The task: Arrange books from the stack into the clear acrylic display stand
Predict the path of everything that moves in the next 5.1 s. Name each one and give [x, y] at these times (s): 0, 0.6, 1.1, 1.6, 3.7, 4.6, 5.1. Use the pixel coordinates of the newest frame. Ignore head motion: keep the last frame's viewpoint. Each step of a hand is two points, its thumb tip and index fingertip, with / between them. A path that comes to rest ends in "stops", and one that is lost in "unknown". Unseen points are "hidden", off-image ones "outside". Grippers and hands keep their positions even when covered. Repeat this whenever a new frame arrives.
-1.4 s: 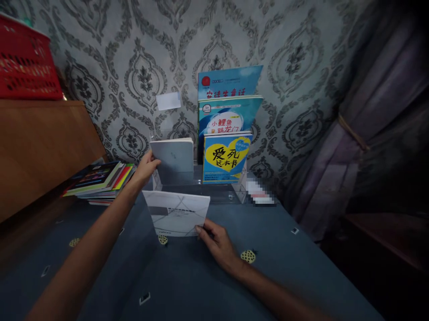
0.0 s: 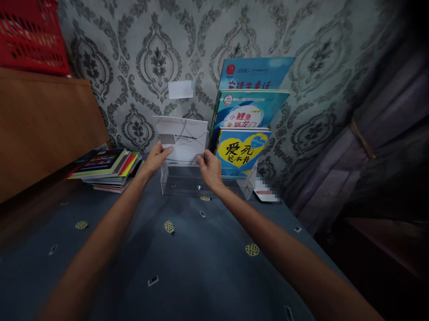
white book with gray lines: [182, 142] [187, 151] [186, 153] [185, 152] [181, 155] [182, 157] [181, 159]
left hand: [176, 149]/[174, 143] [175, 156]/[176, 146] stops
right hand: [197, 156]/[200, 162] [203, 161]/[201, 145] [203, 156]/[200, 153] [202, 156]/[200, 153] [199, 162]/[195, 160] [200, 163]/[195, 159] [203, 166]/[199, 158]

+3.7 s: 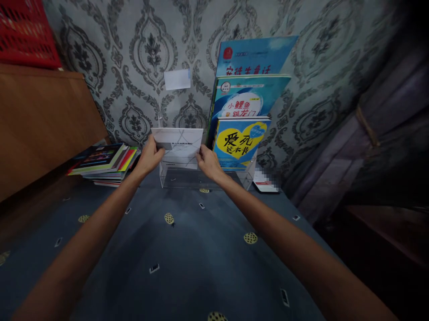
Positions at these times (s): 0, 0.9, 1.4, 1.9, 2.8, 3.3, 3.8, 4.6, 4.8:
blue Earth book with black back cover: [98, 158] [98, 158] [98, 158] [102, 157] [102, 165] [115, 179] [126, 192] [162, 235] [171, 235]
right hand: [197, 155]/[193, 152] [199, 155]/[194, 151] [201, 158]/[198, 150] [203, 196]/[196, 192] [190, 203]/[183, 204] [130, 179]/[131, 181] [141, 191]/[144, 191] [178, 207]/[179, 202] [186, 209]/[188, 203]

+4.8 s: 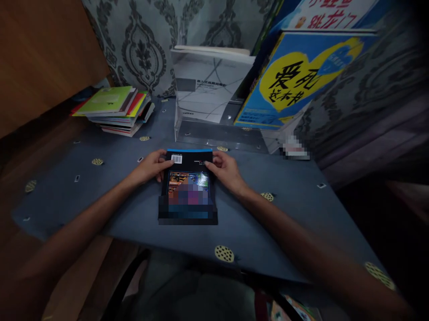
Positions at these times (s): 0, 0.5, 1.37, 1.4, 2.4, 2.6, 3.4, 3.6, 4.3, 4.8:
blue Earth book with black back cover: [188, 185] [194, 186] [194, 188] [194, 188] [198, 191] [197, 193] [194, 207] [192, 207] [187, 190] [186, 187]
left hand: [177, 162]/[173, 158] [174, 166]/[180, 159] [180, 172]/[182, 159] [180, 173]/[182, 159] [187, 223]/[200, 203] [185, 222]/[198, 205] [185, 253]/[196, 226] [182, 254]/[190, 227] [182, 203]/[175, 188] [176, 200]/[173, 178]
right hand: [203, 162]/[206, 157] [184, 177]/[178, 168] [205, 172]/[202, 160] [205, 172]/[203, 159] [205, 193]/[196, 182] [211, 226]/[201, 204] [211, 257]/[198, 243] [206, 245]/[193, 230] [197, 195]/[195, 187] [177, 179]/[169, 169]

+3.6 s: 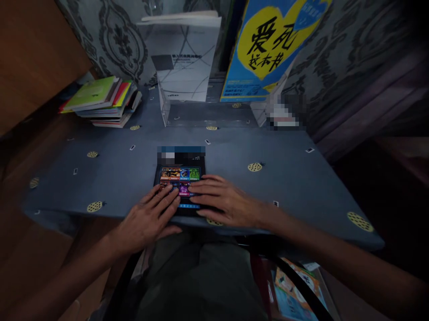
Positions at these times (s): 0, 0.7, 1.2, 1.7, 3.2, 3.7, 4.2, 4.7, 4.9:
blue Earth book with black back cover: [180, 179] [176, 166] [178, 166] [177, 166] [178, 171] [177, 173] [189, 121] [195, 116] [195, 116]
left hand: [178, 224]/[183, 200] [174, 180]/[168, 169] [169, 179]/[165, 160] [169, 180]/[161, 154] [159, 156]/[158, 148] [158, 145]/[166, 144] [173, 127]/[169, 130] [175, 110]/[179, 118] [175, 111]/[178, 121]
right hand: [197, 211]/[185, 202] [187, 171]/[186, 166] [168, 161]/[161, 153] [173, 166]/[164, 157] [186, 197]/[176, 177] [195, 197]/[181, 170] [207, 128]/[198, 134] [212, 120]/[206, 131] [211, 127]/[209, 140]

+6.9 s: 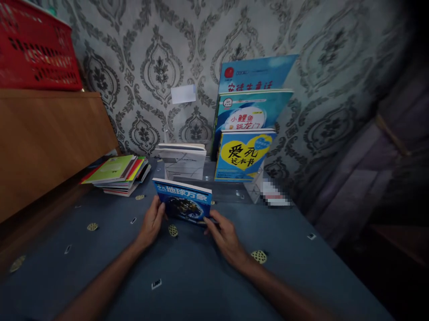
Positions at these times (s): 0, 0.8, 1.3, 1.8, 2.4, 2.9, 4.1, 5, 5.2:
blue Earth book with black back cover: [184, 202] [181, 177] [180, 156] [184, 151] [182, 146] [181, 148] [182, 155] [182, 148] [183, 149]
left hand: [164, 203]/[165, 209] [166, 180]/[164, 185] [163, 163]/[160, 169] unknown
right hand: [203, 218]/[202, 223] [200, 186]/[198, 191] [199, 169]/[200, 174] [203, 163]/[203, 167] [202, 158]/[202, 161] [203, 160]/[204, 162] [200, 164]/[200, 165] [205, 159]/[202, 158] [205, 160]/[201, 158]

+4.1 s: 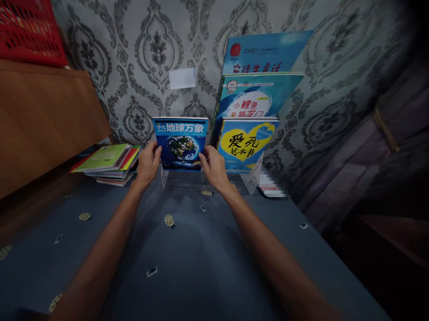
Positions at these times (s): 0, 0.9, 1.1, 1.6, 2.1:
blue Earth book with black back cover: [180, 143] [181, 135] [181, 135] [183, 133] [184, 138]
left hand: [161, 146]/[160, 151] [159, 139]/[159, 144] [160, 140]/[160, 140] [167, 144]/[162, 136] [168, 147]/[163, 140]
right hand: [200, 153]/[199, 154] [205, 147]/[202, 146] [205, 148]/[201, 147] [205, 148]/[202, 147] [204, 150]/[202, 151]

